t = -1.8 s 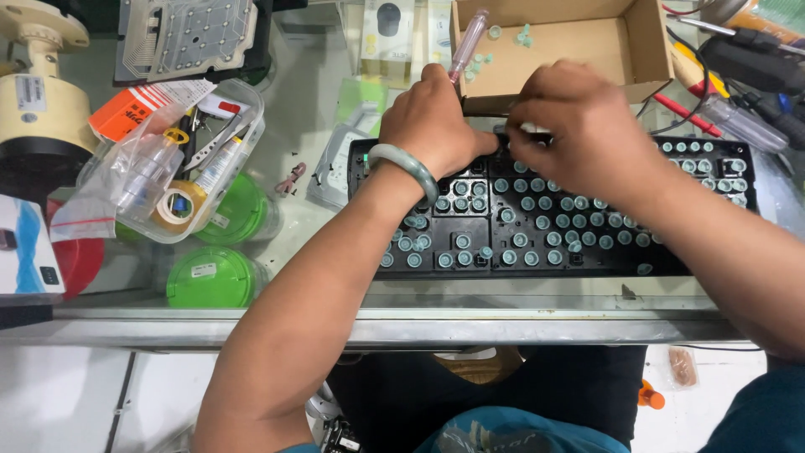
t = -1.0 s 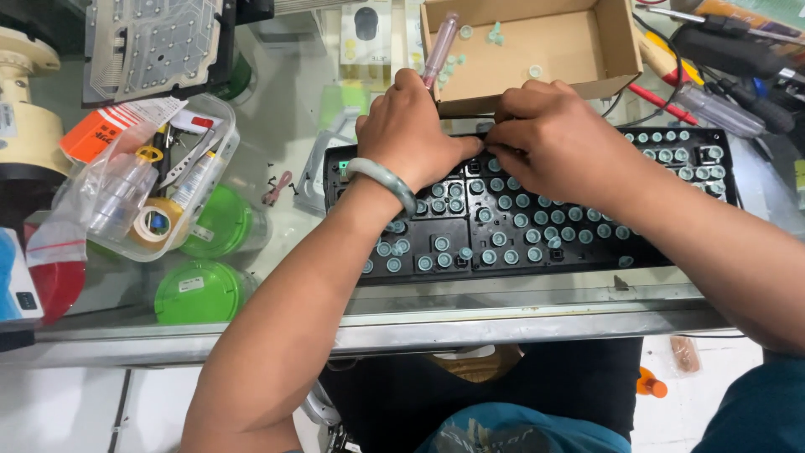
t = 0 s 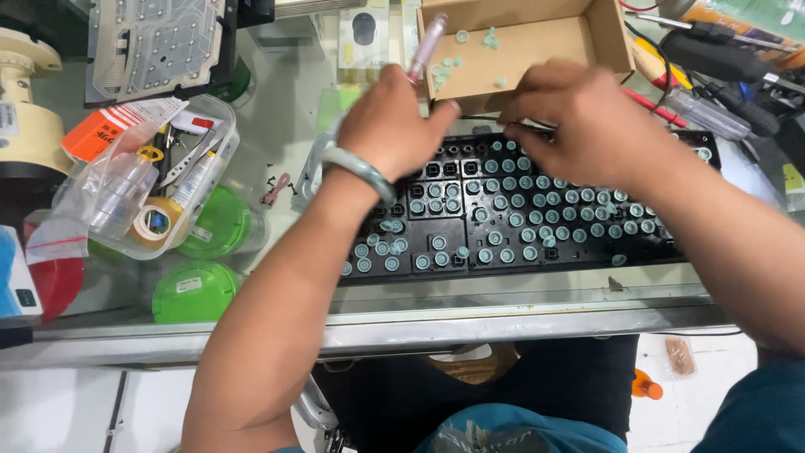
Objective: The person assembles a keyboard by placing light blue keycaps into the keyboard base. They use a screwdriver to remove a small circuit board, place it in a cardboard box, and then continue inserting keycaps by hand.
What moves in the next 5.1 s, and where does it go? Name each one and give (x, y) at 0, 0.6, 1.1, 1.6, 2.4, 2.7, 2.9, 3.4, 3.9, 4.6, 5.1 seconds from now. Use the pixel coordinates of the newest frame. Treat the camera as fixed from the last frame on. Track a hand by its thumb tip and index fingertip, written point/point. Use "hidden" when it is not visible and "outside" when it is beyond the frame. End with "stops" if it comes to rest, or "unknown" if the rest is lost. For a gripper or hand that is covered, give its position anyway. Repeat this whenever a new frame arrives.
small screwdriver with clear pink handle: (426, 48) (370, 90) (348, 95) stops
left hand: (449, 106)/(410, 99) (340, 120)/(331, 81) (460, 170)/(490, 160) (456, 169)/(483, 155) (496, 156)/(487, 161) (502, 157)/(487, 160) (500, 157)/(489, 157) (502, 150)/(483, 146) (517, 160)/(492, 163) (516, 159)/(493, 154) (496, 148)/(511, 139)
right hand: (510, 121)/(501, 116) (512, 148)/(506, 142) (500, 148)/(511, 149) (521, 74)/(520, 75) (508, 149)/(520, 145) (516, 145)/(520, 146) (516, 138)/(525, 136) (543, 71)/(536, 71) (531, 151)/(541, 154) (554, 93)/(536, 91) (525, 139)/(551, 148)

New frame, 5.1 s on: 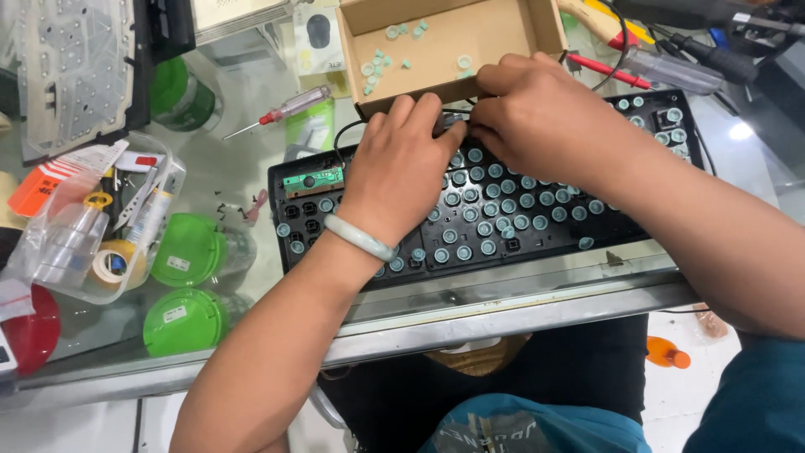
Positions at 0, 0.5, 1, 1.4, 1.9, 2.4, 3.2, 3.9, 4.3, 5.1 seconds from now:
left hand: (444, 142)/(460, 129) (432, 151)/(461, 130) (429, 157)/(475, 132) (454, 142)/(480, 130) (451, 146)/(481, 128) (446, 146)/(480, 126) (456, 148)/(500, 125) (463, 148)/(494, 126) (466, 147)/(495, 125) (446, 152)/(490, 115)
right hand: (473, 127)/(502, 132) (476, 116)/(495, 111) (524, 69)/(501, 67) (500, 123)/(513, 128) (505, 128)/(515, 122) (531, 63)/(513, 56) (520, 125)/(531, 123) (514, 128)/(527, 126) (516, 126)/(524, 123) (570, 109)/(561, 108)

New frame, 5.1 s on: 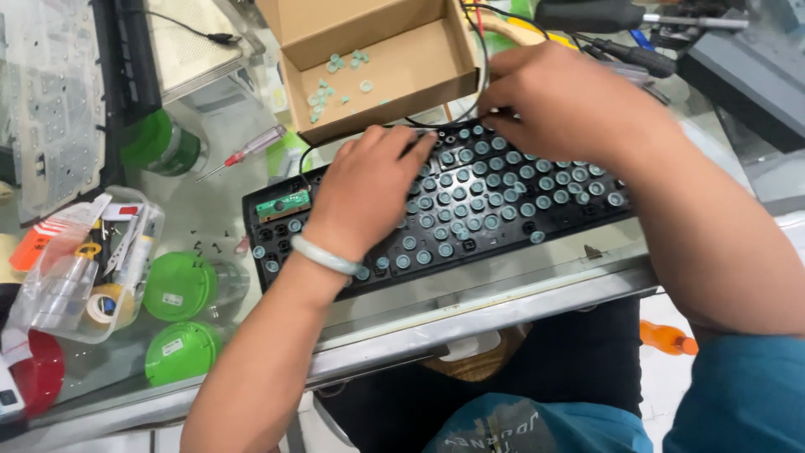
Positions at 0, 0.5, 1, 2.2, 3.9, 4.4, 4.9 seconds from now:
open cardboard box: (377, 70) (377, 70) (377, 70) (361, 41) (365, 60) (353, 46) (319, 50)
left hand: (394, 172)/(430, 134) (427, 168)/(450, 136) (439, 161)/(457, 147) (346, 97)/(356, 77) (401, 110)/(394, 74) (435, 106)/(405, 76) (401, 131)/(362, 96)
right hand: (495, 122)/(487, 122) (478, 131)/(480, 129) (472, 136)/(483, 131) (590, 43)/(556, 35) unknown

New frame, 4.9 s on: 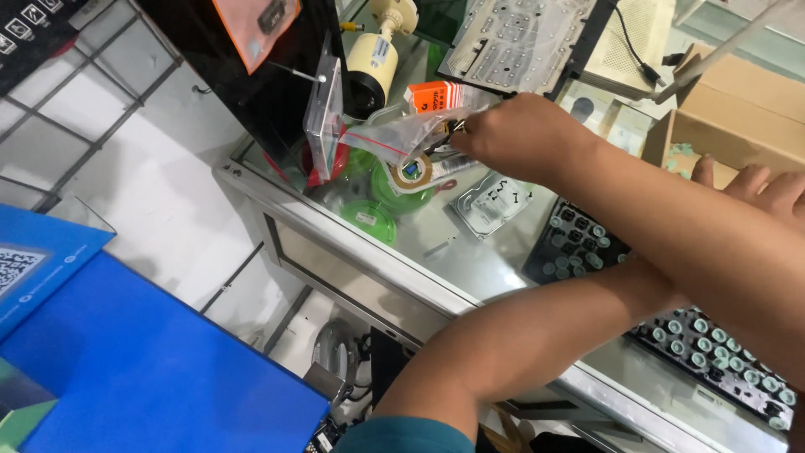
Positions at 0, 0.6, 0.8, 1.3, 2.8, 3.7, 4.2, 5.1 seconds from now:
open cardboard box: (748, 151) (752, 156) (743, 168) (769, 171) (749, 179) stops
thin metal tweezers: hidden hidden (441, 154) (618, 152) outside outside outside outside
left hand: (745, 251)/(742, 205) outside/(778, 219) (773, 248)/(769, 220) (771, 239)/(767, 232) (779, 337)/(787, 307) (772, 340)/(787, 304) (767, 339)/(785, 302) (771, 339)/(774, 303)
right hand: (485, 144)/(478, 149) (496, 141)/(494, 155) (483, 149)/(478, 160) (619, 176)/(663, 137) outside outside outside outside

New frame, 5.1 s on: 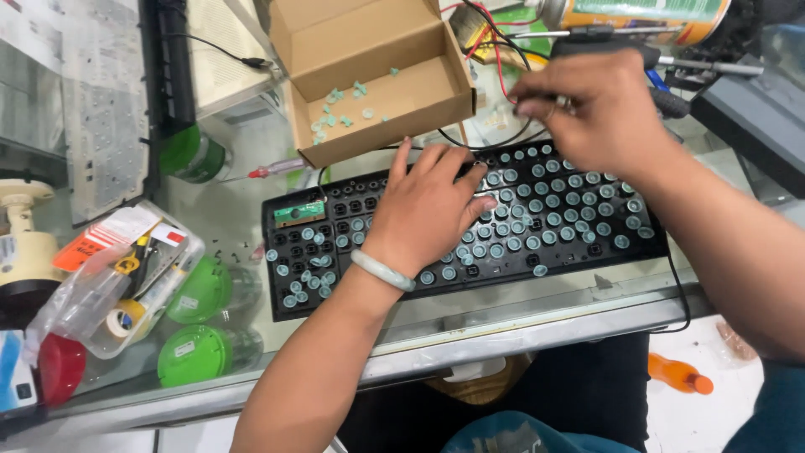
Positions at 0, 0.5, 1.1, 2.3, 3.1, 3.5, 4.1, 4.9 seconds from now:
open cardboard box: (377, 93) (378, 83) (369, 78) (364, 80) (363, 83) (368, 84) stops
thin metal tweezers: (541, 101) (501, 44) (523, 92) hidden hidden hidden hidden (541, 145)
paintbrush with red-tipped wooden handle: (493, 48) (493, 48) (493, 48) (478, 38) (483, 3) (463, 23) (489, 44) (489, 44)
red test probe with lead: (529, 110) (529, 110) (529, 110) (529, 110) (551, 114) (544, 117) (533, 116) (533, 116)
left hand: (492, 205)/(481, 170) (386, 155)/(387, 114) (353, 136)/(373, 116) (365, 147)/(393, 123) (377, 139)/(390, 122) (376, 139)/(393, 123) (429, 170)/(453, 159) (469, 191)/(469, 160)
right hand: (515, 102)/(511, 99) (489, 48)/(485, 45) (534, 98)/(548, 84) (470, 50)/(473, 29) (489, 35)/(497, 18) (469, 60)/(478, 30) (579, 83)/(548, 69) (520, 165)/(518, 144)

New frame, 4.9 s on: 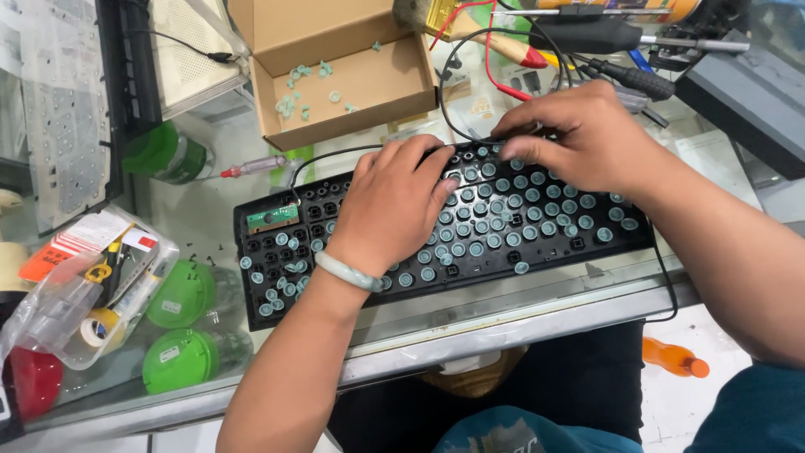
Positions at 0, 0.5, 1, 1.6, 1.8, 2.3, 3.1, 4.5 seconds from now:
thin metal tweezers: (522, 133) (515, 139) (508, 135) (511, 133) (515, 129) (512, 132) hidden (479, 149)
left hand: (450, 184)/(450, 152) (477, 201)/(470, 164) (481, 204)/(471, 162) (483, 204)/(473, 162) (484, 204)/(473, 157) (467, 178)/(463, 149) (454, 182)/(458, 158) (449, 182)/(453, 164)
right hand: (501, 155)/(499, 133) (502, 148)/(498, 144) (496, 143)/(492, 141) (502, 136)/(497, 141) (499, 134)/(499, 137) (493, 136)/(497, 137) outside/(470, 26) (492, 146)/(487, 150)

